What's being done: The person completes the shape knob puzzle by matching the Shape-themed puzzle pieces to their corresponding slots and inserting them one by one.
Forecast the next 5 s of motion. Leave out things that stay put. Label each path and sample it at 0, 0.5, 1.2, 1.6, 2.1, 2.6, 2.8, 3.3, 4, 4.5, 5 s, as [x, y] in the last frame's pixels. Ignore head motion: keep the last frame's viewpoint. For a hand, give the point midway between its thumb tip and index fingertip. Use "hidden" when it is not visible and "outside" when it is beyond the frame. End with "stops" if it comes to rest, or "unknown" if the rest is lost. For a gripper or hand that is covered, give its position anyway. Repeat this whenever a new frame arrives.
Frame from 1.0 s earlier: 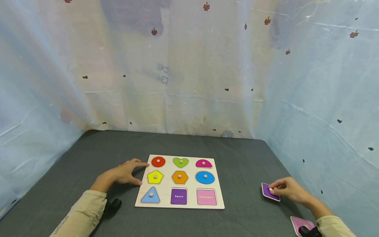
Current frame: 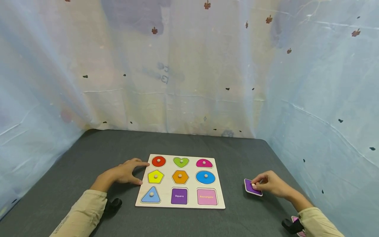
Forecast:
purple square knob puzzle piece: [253, 187] [246, 185] [234, 185] [227, 183] [219, 185] [212, 186] [209, 187] [202, 187] [189, 191] [181, 193] [180, 195]
right hand: [250, 187] [243, 186] [231, 185] [223, 184] [216, 185] [208, 186] [205, 187] [197, 188] [185, 192] [177, 195] [176, 196]

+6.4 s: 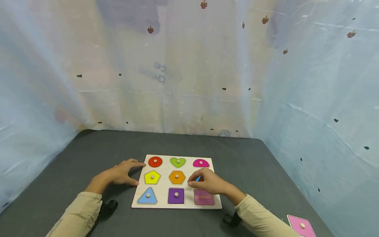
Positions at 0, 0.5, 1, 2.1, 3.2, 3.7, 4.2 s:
right hand: [185, 186] [202, 183] [215, 182] [247, 186] [280, 202] [294, 215] [299, 224]

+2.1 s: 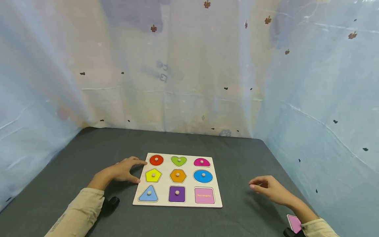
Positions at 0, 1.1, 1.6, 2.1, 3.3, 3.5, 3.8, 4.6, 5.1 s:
pink rectangle knob puzzle piece: [298, 224] [298, 224] [298, 224] [301, 226] [285, 213] [282, 211] [277, 209] [267, 202] [261, 198]
right hand: [247, 186] [280, 202] [293, 215] [298, 224] [284, 212] [280, 210] [276, 208] [266, 201] [258, 197]

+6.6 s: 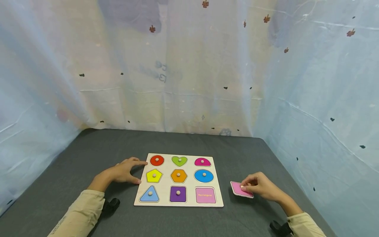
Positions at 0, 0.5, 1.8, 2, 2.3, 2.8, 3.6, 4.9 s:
pink rectangle knob puzzle piece: [242, 190] [236, 187] [220, 186] [218, 188] [214, 190] [209, 193] [206, 194] [205, 194]
right hand: [239, 189] [233, 187] [217, 186] [215, 188] [211, 190] [205, 193] [203, 195] [202, 193]

